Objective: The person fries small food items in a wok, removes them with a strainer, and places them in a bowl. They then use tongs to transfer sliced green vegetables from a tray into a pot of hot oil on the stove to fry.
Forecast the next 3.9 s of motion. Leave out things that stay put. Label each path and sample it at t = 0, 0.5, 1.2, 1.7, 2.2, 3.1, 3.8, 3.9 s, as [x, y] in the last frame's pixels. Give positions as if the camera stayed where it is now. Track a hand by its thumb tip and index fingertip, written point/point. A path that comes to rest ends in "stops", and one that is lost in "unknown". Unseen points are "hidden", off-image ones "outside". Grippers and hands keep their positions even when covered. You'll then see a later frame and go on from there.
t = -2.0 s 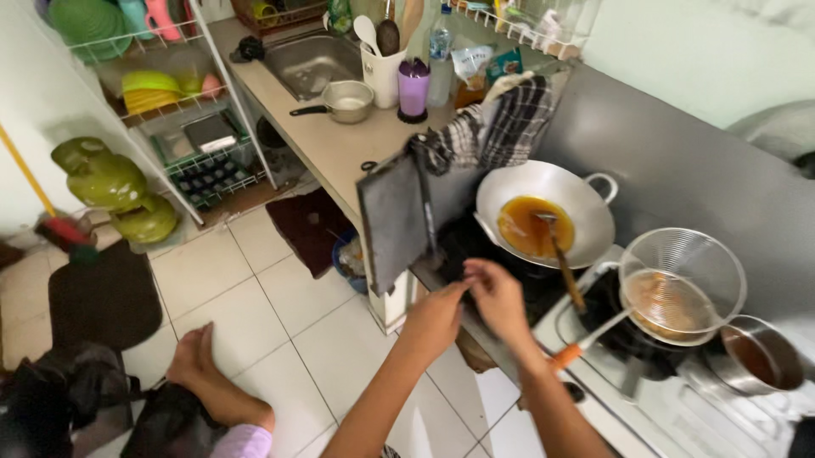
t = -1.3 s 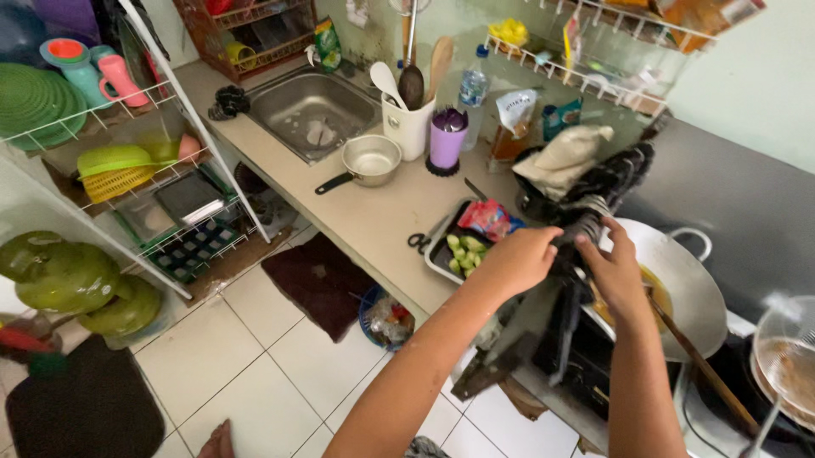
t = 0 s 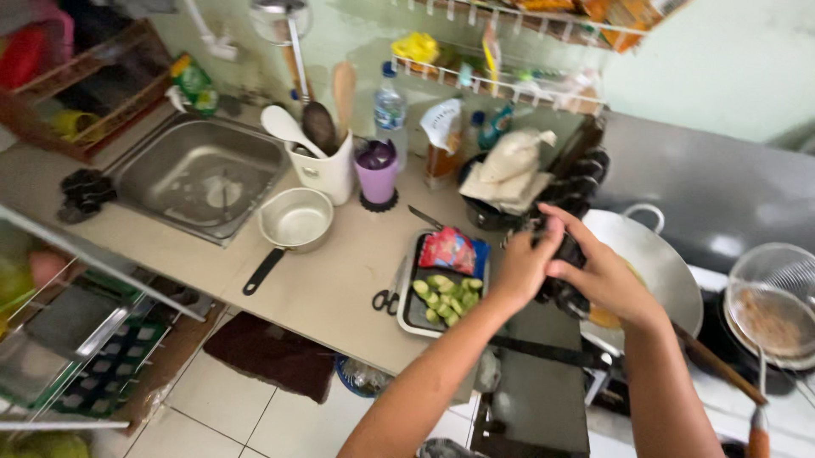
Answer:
black checkered cloth: [560, 261] [590, 229] [573, 258] [631, 278] [707, 302] [726, 356] [775, 434] [769, 437]
left hand: [555, 224]/[562, 235] [561, 233]/[546, 194] [562, 284]/[557, 243] [628, 326]/[613, 266] [727, 354]/[680, 304] [736, 363]/[686, 321] [764, 424]/[753, 408] [757, 425]/[748, 413]
right hand: [542, 271]/[545, 209] [619, 218]/[627, 186] [586, 264]/[595, 231] [666, 279]/[667, 251] [739, 300]/[722, 269] [757, 401]/[768, 382] [728, 416]/[739, 387] [737, 415]/[727, 389]

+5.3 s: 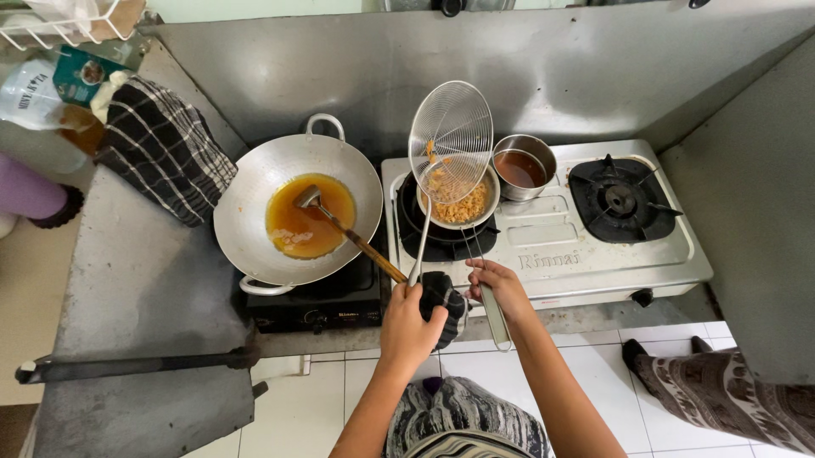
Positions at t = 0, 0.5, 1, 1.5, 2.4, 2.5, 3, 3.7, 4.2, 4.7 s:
black checkered cloth: [442, 305] [442, 298] [440, 297] [442, 300] [503, 287] [505, 287] [504, 283] [527, 268] [555, 267] [541, 268]
wire spider strainer with orange handle: [451, 142] [468, 127] [489, 133] [473, 126] [461, 134] [460, 136] [462, 136] [517, 113] [559, 130] [548, 137]
small mesh sieve with metal handle: [458, 192] [465, 181] [462, 179] [467, 186] [530, 154] stops
left hand: [439, 308]/[420, 286] [439, 308]/[419, 290] [435, 309]/[417, 289] [437, 306]/[418, 288] [494, 279]/[486, 271] [496, 277]/[487, 270] [494, 275]/[488, 269] [519, 259]/[515, 248] [550, 253]/[545, 251] [532, 255]/[531, 253]
right hand: [477, 271]/[468, 263] [484, 266]/[473, 255] [485, 270]/[474, 259] [493, 276]/[481, 265] [558, 227]/[544, 221] [558, 227]/[544, 221] [552, 225]/[538, 218] [559, 216]/[547, 211] [529, 219]/[529, 222] [514, 224]/[516, 229]

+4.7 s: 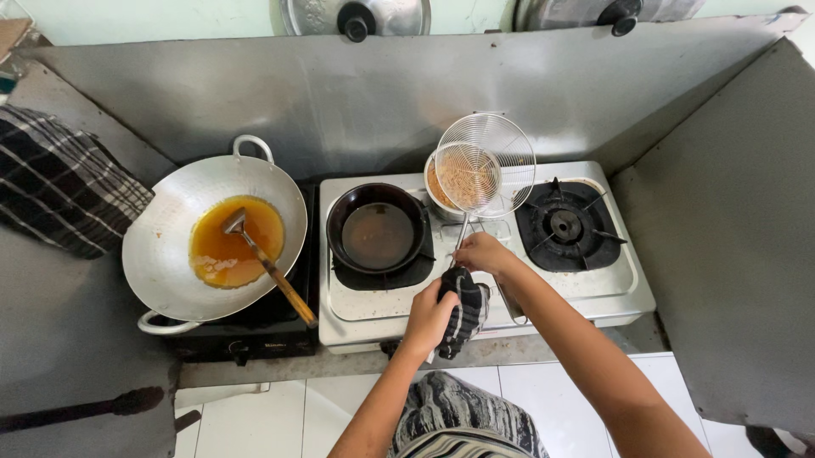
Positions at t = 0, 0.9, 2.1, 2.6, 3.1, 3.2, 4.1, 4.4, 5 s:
black checkered cloth: [463, 308] [484, 317] [462, 299] [461, 302] [458, 303] [458, 303] [454, 303] [447, 299] [429, 281]
wire spider strainer with orange handle: [485, 165] [536, 134] [466, 161] stops
left hand: [453, 295]/[456, 290] [429, 286]/[452, 282] [452, 278]/[461, 286] [449, 281]/[458, 288] [446, 282]/[455, 288] [445, 281]/[455, 288] [440, 281]/[449, 289] [436, 277]/[443, 280] [410, 269]/[424, 257]
right hand: [454, 254]/[456, 259] [522, 243]/[513, 226] [512, 264]/[508, 244] [507, 260]/[505, 243] [506, 260]/[504, 246] [505, 259]/[504, 245] [504, 257]/[511, 241] [530, 232]/[530, 222] [425, 319]/[395, 257]

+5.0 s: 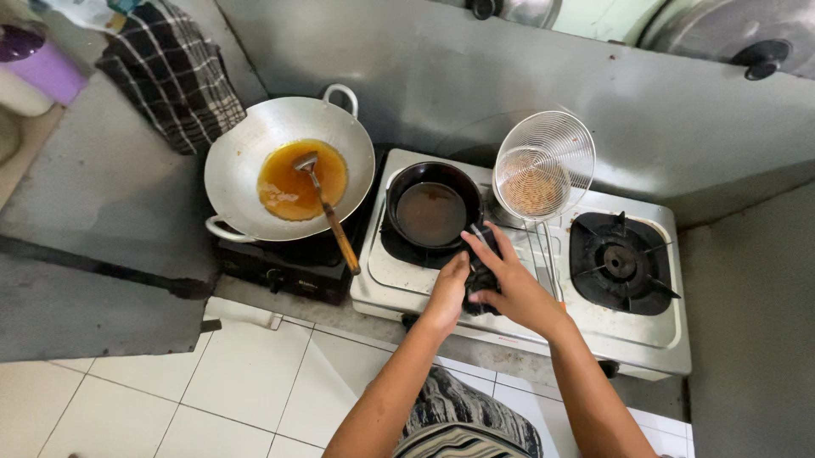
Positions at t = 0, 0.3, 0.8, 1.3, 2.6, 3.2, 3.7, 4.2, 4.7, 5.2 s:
black checkered cloth: [481, 270] [476, 264] [466, 261] [468, 261] [276, 297] [257, 252] [261, 242] [277, 249] [282, 249] [275, 252]
left hand: [463, 254]/[478, 248] [457, 261]/[466, 250] [480, 285]/[488, 266] [426, 282]/[422, 258] [244, 301]/[267, 293] [256, 270]/[269, 263] [258, 227]/[270, 240] [260, 232]/[269, 246] [266, 238]/[276, 248] [262, 240]/[275, 255]
right hand: [471, 303]/[462, 235] [483, 270]/[492, 218] [478, 253]/[489, 226] [508, 245]/[480, 229] [293, 275]/[266, 277] [280, 238]/[250, 244] [271, 247]/[263, 264] [325, 228]/[336, 224] [346, 243]/[354, 228] [342, 236]/[349, 222]

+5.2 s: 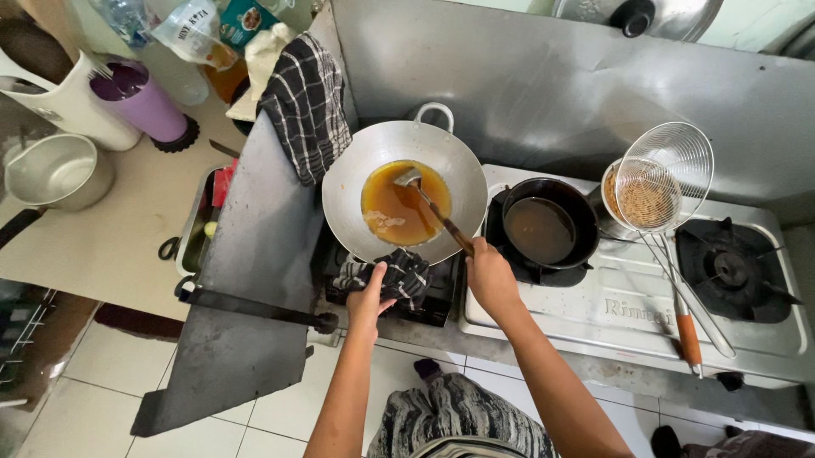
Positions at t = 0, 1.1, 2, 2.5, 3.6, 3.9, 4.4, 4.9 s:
black checkered cloth: [390, 276] [401, 301] [477, 349] [477, 347] [475, 352] [479, 348] stops
left hand: [382, 266]/[386, 279] [390, 289]/[392, 292] [477, 341]/[471, 341] [476, 341]/[470, 339] [477, 345]/[471, 341] [482, 342]/[472, 337] stops
right hand: [469, 259]/[475, 245] [516, 276]/[515, 273] [521, 345]/[529, 351] [523, 347]/[521, 342] [526, 351]/[527, 339] [521, 349]/[526, 339] stops

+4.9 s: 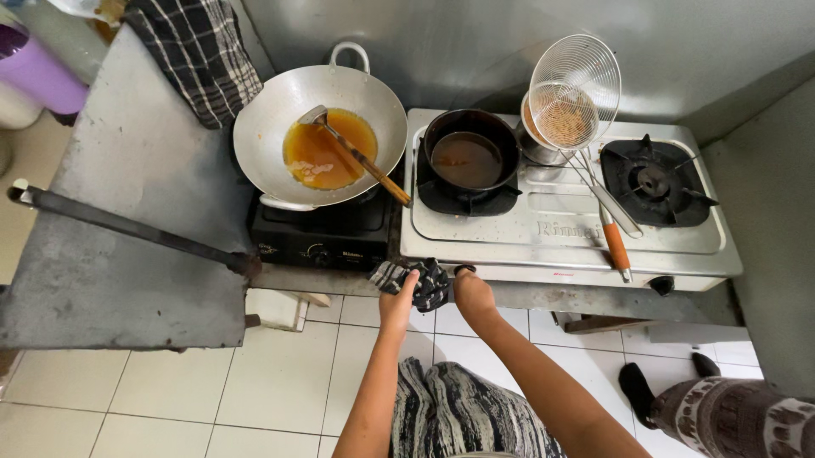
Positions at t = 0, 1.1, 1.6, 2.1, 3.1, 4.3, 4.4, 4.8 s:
black checkered cloth: [416, 282] [411, 279] [415, 266] [426, 256] [340, 214] [93, 162] [90, 163] [44, 152]
left hand: [415, 273]/[412, 277] [408, 270]/[407, 270] [418, 253]/[422, 250] [412, 254]/[394, 242] [301, 217]/[259, 189] [82, 204]/[78, 186] [79, 206]/[51, 169] [160, 162]/[147, 116]
right hand: [465, 285]/[468, 278] [467, 269]/[472, 259] [441, 269]/[444, 252] [455, 259]/[459, 243] [422, 203]/[415, 189] [170, 206]/[125, 181] [177, 211]/[122, 180] [286, 189]/[262, 163]

